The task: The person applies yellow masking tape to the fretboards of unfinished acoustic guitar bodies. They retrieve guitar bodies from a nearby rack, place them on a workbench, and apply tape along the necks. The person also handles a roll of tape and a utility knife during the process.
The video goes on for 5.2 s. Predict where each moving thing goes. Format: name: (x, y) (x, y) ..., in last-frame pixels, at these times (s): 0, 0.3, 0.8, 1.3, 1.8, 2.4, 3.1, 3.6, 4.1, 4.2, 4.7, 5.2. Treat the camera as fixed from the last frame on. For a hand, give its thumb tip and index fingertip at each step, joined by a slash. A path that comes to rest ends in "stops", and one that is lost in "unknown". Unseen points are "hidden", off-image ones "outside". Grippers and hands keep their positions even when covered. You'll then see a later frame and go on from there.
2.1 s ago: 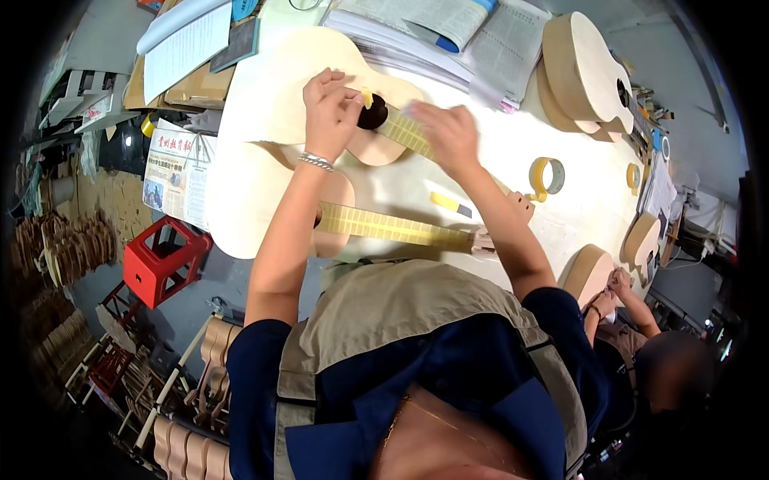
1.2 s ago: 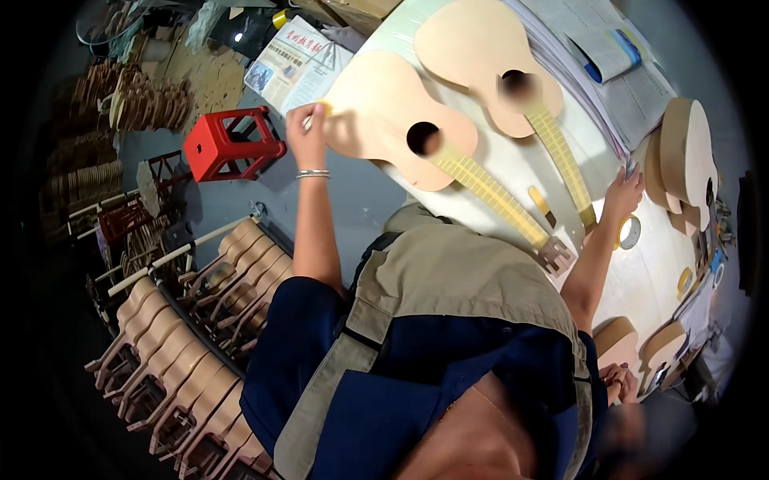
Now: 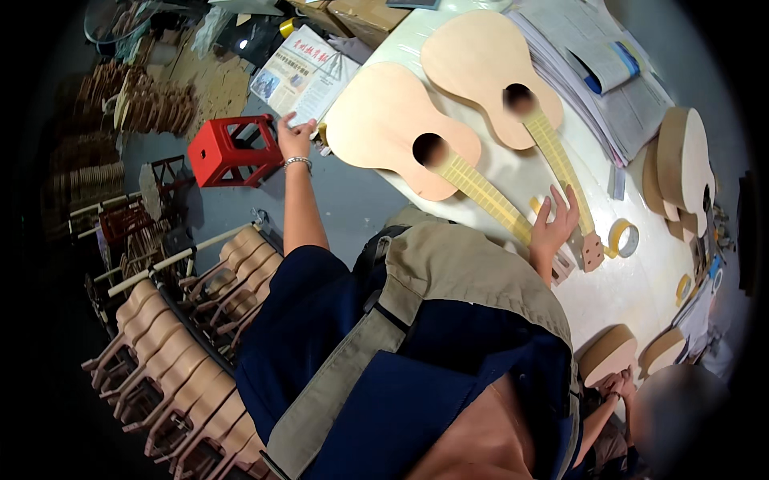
newspaper piece with red stripe: hidden hidden hidden hidden hidden (489, 100) (448, 127) (428, 141) (447, 133) (445, 135) (414, 161) (403, 162)
newspaper sheet with blue picture: (603, 66) (603, 66) (603, 66) (623, 70) (655, 95) (580, 163) (538, 160) (502, 129) (557, 141) (581, 143) (552, 140) (520, 139)
left hand: (312, 121)/(294, 114) (329, 126)/(306, 130) (553, 49)/(560, 60) (595, 52)/(590, 57) (613, 107)/(595, 99) (440, 112)/(430, 92) (419, 151)/(414, 111) (417, 137)/(427, 118) (434, 127)/(462, 94) (437, 130)/(464, 94) (413, 152)/(438, 136) (423, 155)/(440, 133)
right hand: (549, 201)/(554, 188) (550, 200)/(553, 187) (547, 204)/(549, 193) (541, 204)/(547, 195) (577, 181)/(593, 172) (552, 160)/(553, 165) (529, 188)/(541, 181) (528, 190)/(536, 184) (554, 193)/(561, 193) (561, 191)/(567, 192) stops

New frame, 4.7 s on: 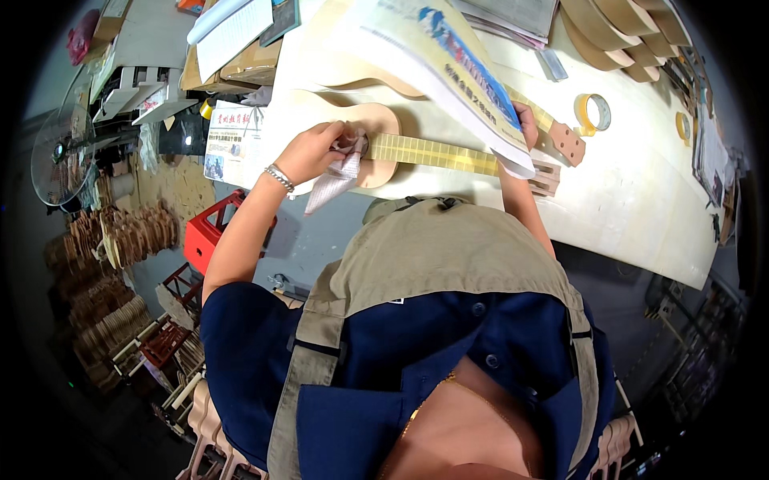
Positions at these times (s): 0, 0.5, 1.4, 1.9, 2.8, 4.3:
ukulele with taped fretboard and solid headstock: (379, 74) (379, 74) (379, 74) (379, 74) (379, 74) (431, 69)
newspaper piece with red stripe: (342, 162) (343, 168) (354, 143) stops
newspaper sheet with blue picture: (457, 66) (428, 84) (450, 82) (473, 69) (415, 76) (427, 39)
left hand: (340, 155)/(352, 128) (358, 152)/(363, 124) (339, 144)/(337, 113) (366, 162)/(357, 151) (354, 110)/(292, 54) (412, 45)/(440, 28)
right hand: (495, 109)/(506, 104) (501, 109)/(502, 102) (508, 114)/(512, 104) (527, 104)/(526, 89) (493, 82)/(481, 55) (495, 75)/(493, 68)

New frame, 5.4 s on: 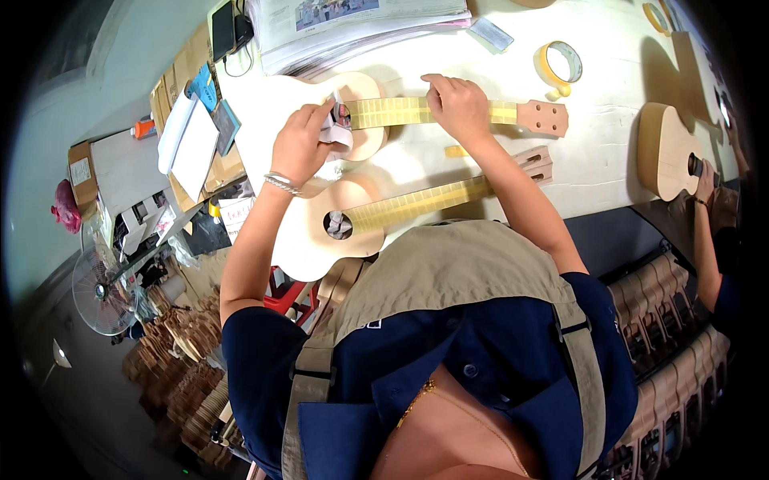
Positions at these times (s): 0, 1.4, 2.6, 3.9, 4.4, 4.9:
ukulele with taped fretboard and solid headstock: (364, 114) (382, 106) (299, 199) outside (449, 462) (415, 463)
ukulele with taped fretboard and slotted headstock: (361, 220) (361, 218) (337, 233) outside (469, 466) (436, 470)
left hand: (330, 139)/(332, 106) (387, 88)/(388, 75) (207, 282)/(155, 229) outside outside outside
right hand: (435, 90)/(430, 82) (454, 202)/(451, 196) (162, 259)/(139, 195) (298, 324)/(304, 316) (349, 289)/(351, 281) (395, 262)/(390, 254)

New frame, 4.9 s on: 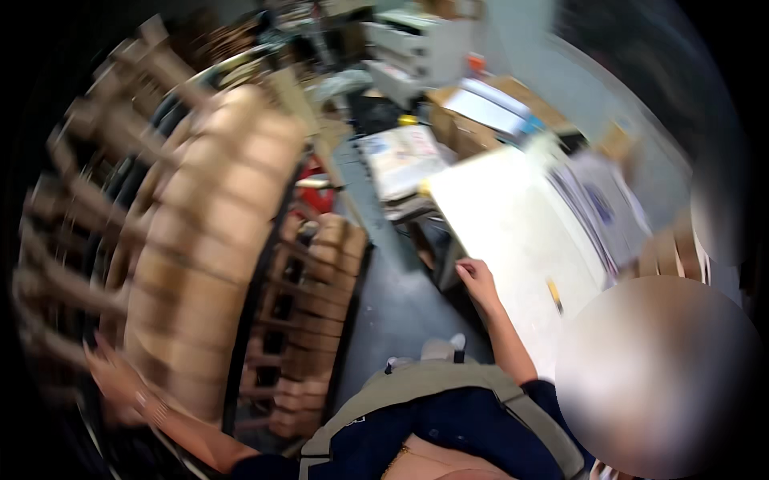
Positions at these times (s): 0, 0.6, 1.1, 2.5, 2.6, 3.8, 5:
ukulele with dark fretboard and solid headstock: hidden (686, 238) (681, 243) (567, 203) (548, 208) (553, 205) (553, 205)
ukulele with dark fretboard and slotted headstock: hidden (662, 256) (650, 264) (535, 255) (513, 258) (479, 218) (484, 216)
yellow masking tape roll: (607, 312) (607, 312) (607, 312) (607, 312) (607, 312) (595, 316) (557, 341)
left hand: (106, 345)/(97, 348) (488, 290)/(488, 280) (507, 297)/(510, 288) (479, 167)/(486, 174) (464, 171)/(472, 178) (501, 272)/(521, 262) (477, 207)/(477, 191)
right hand: (451, 259)/(451, 255) (689, 302)/(710, 297) (683, 305)/(694, 284) (587, 260)/(601, 244) (569, 259)/(584, 247) (607, 306)/(607, 306) (550, 318)/(582, 333)

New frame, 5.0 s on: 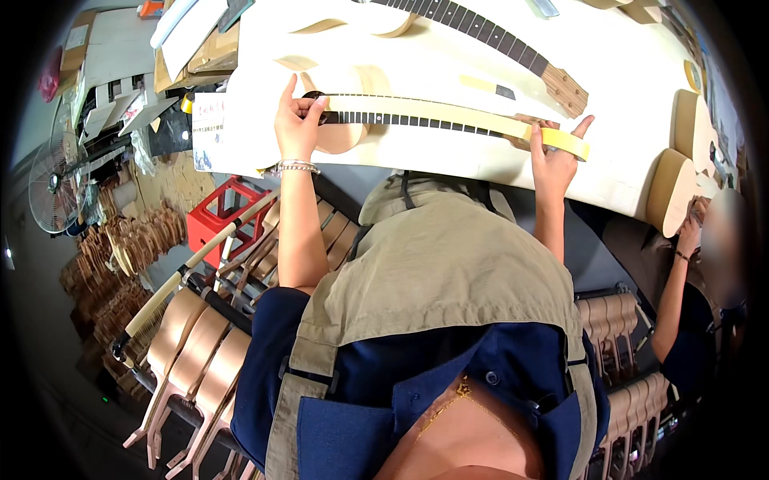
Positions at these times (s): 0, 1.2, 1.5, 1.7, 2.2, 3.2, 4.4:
yellow masking tape roll: (565, 143) (559, 146) (558, 145) (558, 145) (543, 173) (575, 146) (562, 145)
yellow-handled utility blade: (488, 86) (493, 89) (480, 70) (486, 136) (486, 119) (466, 91) (466, 91)
left hand: (324, 99)/(303, 81) (486, 78)/(487, 74) (473, 88)/(472, 69) (487, 146)/(479, 103) (483, 143)/(485, 109) (331, 108)/(322, 106) (456, 151)/(459, 141)
right hand: (536, 127)/(591, 119) (530, 131)/(559, 111) (529, 133)/(549, 108) (524, 134)/(542, 105) (500, 160)/(500, 162) (541, 132)/(591, 115) (530, 126)/(569, 113)

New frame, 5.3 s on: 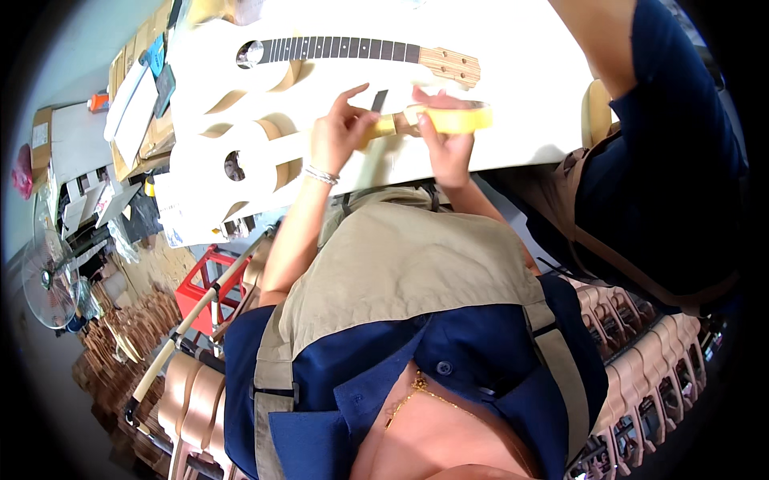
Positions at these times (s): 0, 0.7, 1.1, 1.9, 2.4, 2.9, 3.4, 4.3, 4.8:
yellow masking tape roll: (459, 119) (523, 87) (494, 72) (489, 78) (486, 78) (475, 80) (460, 82) (485, 72) (482, 73)
yellow-handled utility blade: (376, 110) (376, 110) (376, 110) (376, 110) (343, 113) (406, 75) (393, 86) (370, 107) (370, 107)
left hand: (376, 115)/(366, 90) (265, 67)/(263, 69) (261, 57)/(250, 54) (343, 87)/(326, 43) (340, 115)/(337, 106) (409, 74)/(403, 53) (401, 79)/(402, 53) (266, 63)/(259, 63) (276, 78)/(254, 47)
right hand: (420, 117)/(425, 100) (552, 86)/(550, 68) (463, 65)/(515, 52) (456, 69)/(507, 55) (455, 66)/(497, 54) (449, 73)/(463, 64) (415, 76)/(420, 66) (453, 63)/(504, 43) (450, 63)/(504, 49)

